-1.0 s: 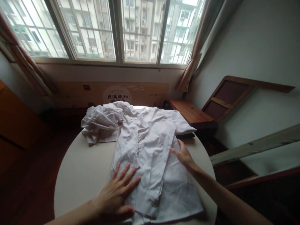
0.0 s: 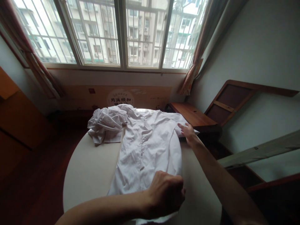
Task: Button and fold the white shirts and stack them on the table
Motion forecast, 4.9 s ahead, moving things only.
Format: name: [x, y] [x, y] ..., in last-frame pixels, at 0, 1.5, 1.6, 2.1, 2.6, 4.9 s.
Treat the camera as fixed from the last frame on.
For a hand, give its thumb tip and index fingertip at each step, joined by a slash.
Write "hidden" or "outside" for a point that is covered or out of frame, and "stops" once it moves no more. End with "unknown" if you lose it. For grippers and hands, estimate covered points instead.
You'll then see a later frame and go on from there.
white button-up shirt: [148, 156] [138, 150] [136, 151] [141, 149] [140, 149] [145, 173]
left hand: [183, 192]/[177, 193] [128, 141]/[128, 142] [135, 130]/[136, 130] [147, 111]/[145, 114] [150, 112]/[149, 114] [116, 188]/[111, 199]
right hand: [177, 126]/[182, 125] [146, 124]/[150, 118] [148, 122]/[153, 117] [146, 123]/[149, 119] [147, 122]/[150, 117] [190, 199]/[185, 203]

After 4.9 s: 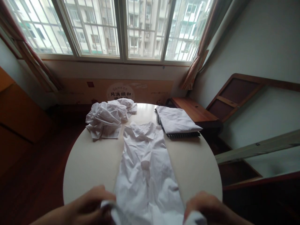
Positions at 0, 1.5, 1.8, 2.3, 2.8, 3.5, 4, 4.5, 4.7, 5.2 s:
white button-up shirt: [146, 172] [145, 149] [145, 143] [143, 145] [143, 144] [145, 147] [154, 146] [178, 116] [175, 118] [176, 118]
right hand: [195, 199]/[189, 202] [152, 121]/[155, 123] [156, 119]/[157, 118] [143, 133]/[147, 124] [140, 165]/[140, 145] [163, 154]/[163, 146] [169, 137]/[164, 127] unknown

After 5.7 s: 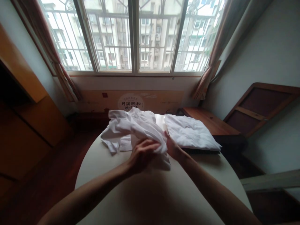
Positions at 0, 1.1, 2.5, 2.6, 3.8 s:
white button-up shirt: [138, 133] [157, 175] [155, 135] [155, 128] [148, 139]
left hand: [154, 153]/[156, 148] [108, 129]/[107, 130] [111, 110]/[111, 110] [118, 113]/[114, 109] [101, 131]/[105, 132]
right hand: [164, 132]/[158, 134] [215, 170]/[215, 164] unknown

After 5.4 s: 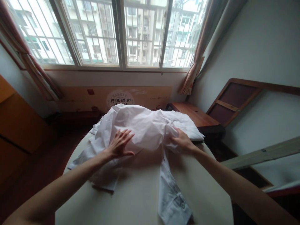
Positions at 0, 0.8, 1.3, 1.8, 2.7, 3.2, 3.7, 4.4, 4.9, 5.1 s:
white button-up shirt: [138, 134] [137, 160] [144, 159] [143, 141] [128, 135] [130, 139] [130, 143] [129, 145] [127, 153] [129, 153]
left hand: [133, 151]/[134, 135] outside [136, 118]/[132, 119] [119, 99]/[116, 98] [123, 143]/[124, 148] [126, 164]/[118, 168] [165, 141]/[162, 145] [161, 180]/[155, 157] outside/[160, 216] [122, 164]/[120, 155]

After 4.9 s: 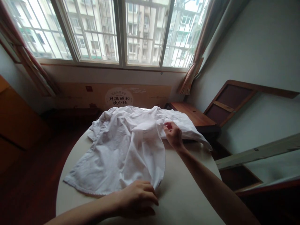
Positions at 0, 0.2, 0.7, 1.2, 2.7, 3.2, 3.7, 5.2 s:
white button-up shirt: [127, 150] [129, 150] [134, 152] [137, 158] [141, 155] [142, 153] [144, 159] [146, 153]
left hand: [157, 218]/[161, 209] [123, 160]/[121, 152] [94, 152]/[87, 156] [68, 160]/[66, 159] [118, 117]/[117, 117] [116, 116]/[117, 115] unknown
right hand: [164, 127]/[163, 124] [152, 120]/[157, 115] [176, 132]/[174, 132] [210, 184]/[197, 167] unknown

